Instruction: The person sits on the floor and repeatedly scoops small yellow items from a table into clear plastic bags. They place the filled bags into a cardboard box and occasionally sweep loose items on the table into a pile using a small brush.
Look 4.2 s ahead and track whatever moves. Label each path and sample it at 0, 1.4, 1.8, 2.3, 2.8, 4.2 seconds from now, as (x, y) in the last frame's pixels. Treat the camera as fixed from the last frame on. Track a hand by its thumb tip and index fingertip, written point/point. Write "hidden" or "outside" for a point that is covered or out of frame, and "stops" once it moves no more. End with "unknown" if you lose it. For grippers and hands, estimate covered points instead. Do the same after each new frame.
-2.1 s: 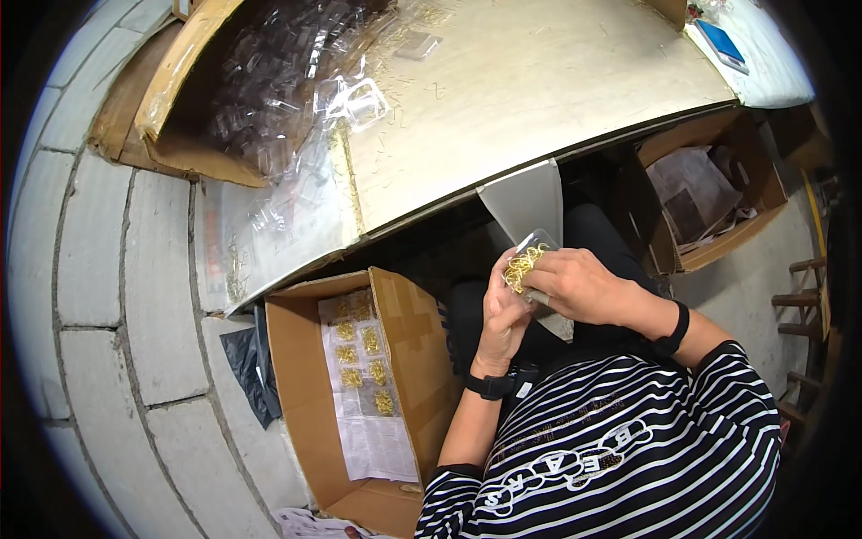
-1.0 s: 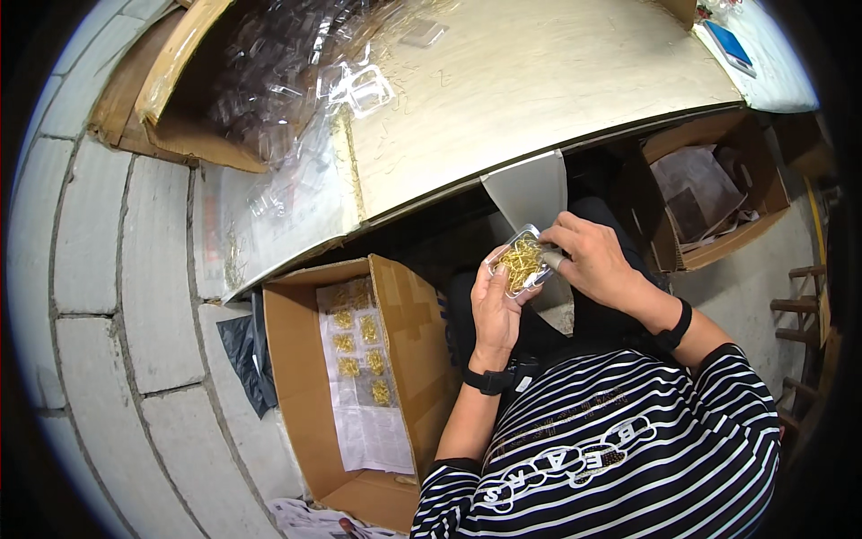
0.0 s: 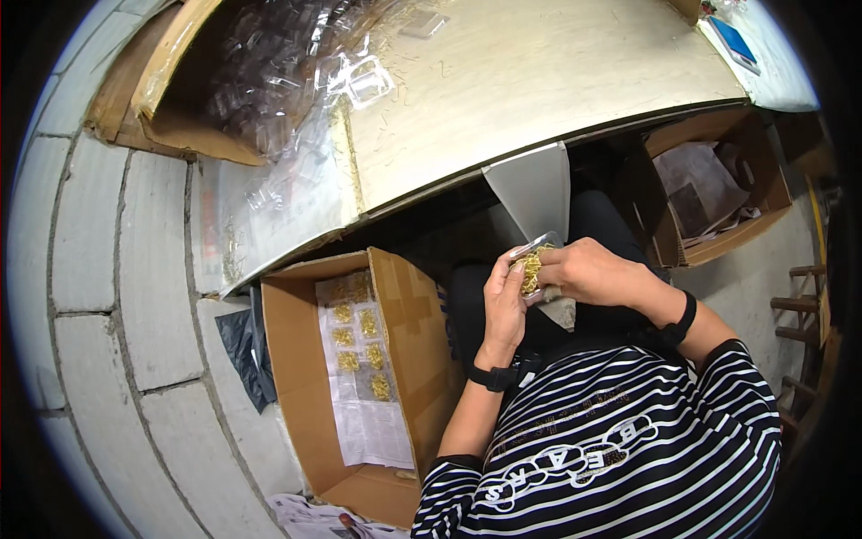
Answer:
clear plastic case of gold pins: (532, 267) (369, 315) (343, 395) (350, 386) stops
clear plastic case: (423, 24) (423, 24) (423, 24) (423, 24) (423, 24) (422, 82)
left hand: (519, 263)/(527, 249) (331, 322)/(356, 305) (333, 403)/(338, 395) (370, 390)/(377, 398) (295, 334)/(291, 339) (401, 64)/(414, 64)
right hand: (553, 290)/(547, 279) (544, 256)/(526, 243) (569, 268)/(555, 257) (552, 283)/(531, 268) outside (439, 80)/(425, 77)

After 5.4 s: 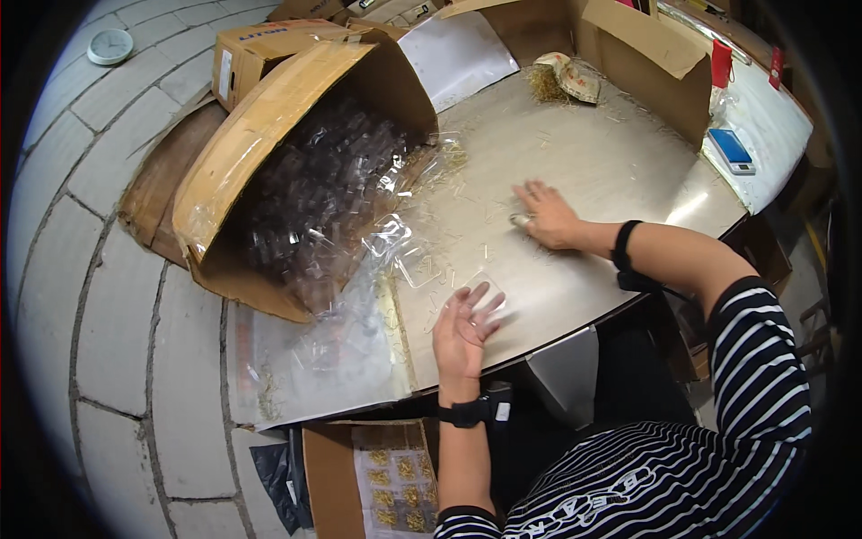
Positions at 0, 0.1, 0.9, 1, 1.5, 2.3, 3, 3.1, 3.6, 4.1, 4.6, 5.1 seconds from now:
clear plastic case: (482, 315) (487, 337) (508, 359) (518, 405) (579, 409) (579, 408) (539, 426) (540, 424) (546, 416) (568, 417) (574, 413) (576, 431)
pile of loose gold pins: (536, 210) (511, 217) (521, 241) (538, 262) (530, 296) (578, 409) hidden hidden hidden hidden hidden hidden
left hand: (449, 302)/(468, 292) (461, 321)/(476, 308) (480, 347)/(501, 330) (494, 390)/(517, 377) (558, 392)/(574, 387) (554, 394)/(570, 388) (542, 410)/(545, 403) (541, 418)/(539, 409) (542, 414)/(540, 409) (545, 402)/(561, 400) (558, 392)/(572, 387) (554, 410)/(575, 414)
right hand: (514, 218)/(519, 184) (489, 221)/(494, 187) (512, 261)/(504, 227) (525, 280)/(520, 244) (527, 306)/(512, 277) (598, 399)/(579, 387) (659, 145)/(659, 121) (648, 137)/(648, 116) (563, 228)/(563, 194) (589, 259)/(591, 227) (566, 381)/(548, 356) (597, 416)/(584, 404)

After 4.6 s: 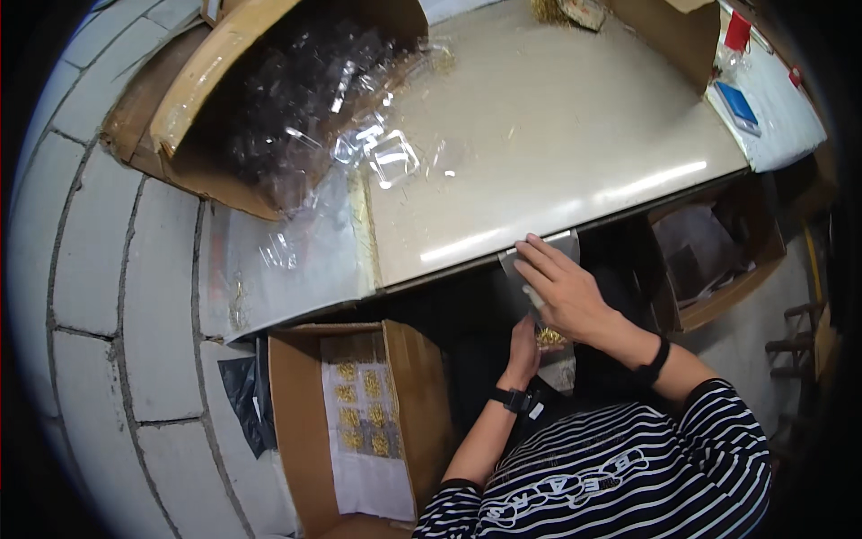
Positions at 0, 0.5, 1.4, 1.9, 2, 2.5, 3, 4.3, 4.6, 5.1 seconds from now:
clear plastic case: (550, 338) (551, 358) (521, 360) (526, 357) (531, 355) (534, 352) (558, 334) (564, 323) (553, 331) (542, 338)
left hand: (534, 312)/(549, 309) (529, 330)/(550, 338) (507, 347)/(516, 340) (511, 346)/(521, 340) (517, 344)/(527, 337) (514, 337)/(526, 334) (534, 315)/(548, 309) (566, 344)/(571, 302) (557, 334)/(551, 302) (507, 325)/(533, 316)
right hand: (542, 293)/(524, 261) (574, 340)/(560, 324) (379, 239)/(370, 218) (520, 218)/(501, 204) (504, 217)/(486, 203) (559, 194)/(536, 171) (564, 287)/(541, 272) (568, 336)/(562, 311) (566, 338)/(557, 318) (593, 339)/(585, 313)

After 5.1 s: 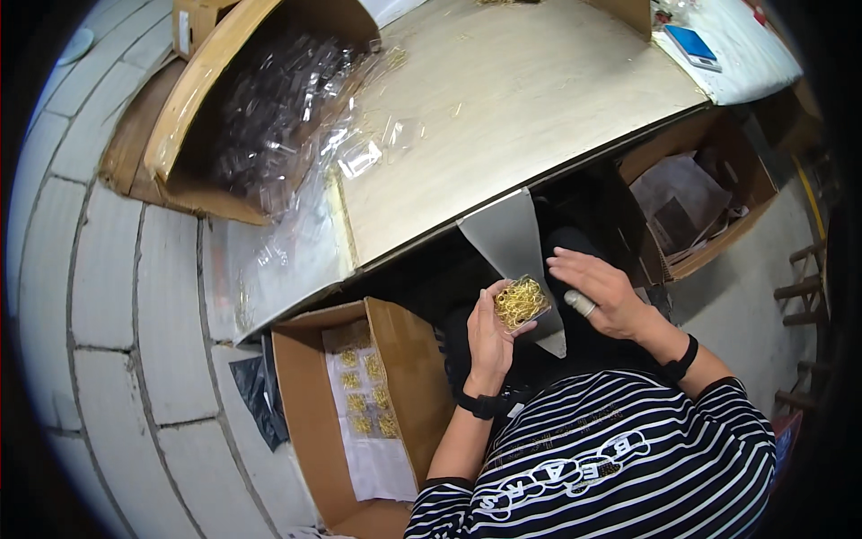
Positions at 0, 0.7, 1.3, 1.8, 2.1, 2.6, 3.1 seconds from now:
clear plastic case: (521, 302) (458, 321) (369, 387) (374, 388) (367, 400) (362, 433) (461, 451)
left hand: (483, 292)/(510, 281) (435, 301)/(452, 291) (338, 390)/(356, 372) (340, 390)/(361, 372) (336, 392)/(360, 373) (347, 439)/(354, 433) (446, 458)/(447, 458)
right hand: (571, 297)/(555, 269) (487, 328)/(446, 310) (396, 389)/(394, 379) (375, 369)/(359, 355) (385, 388)/(347, 387) (477, 283)/(449, 275) (514, 324)/(495, 315)

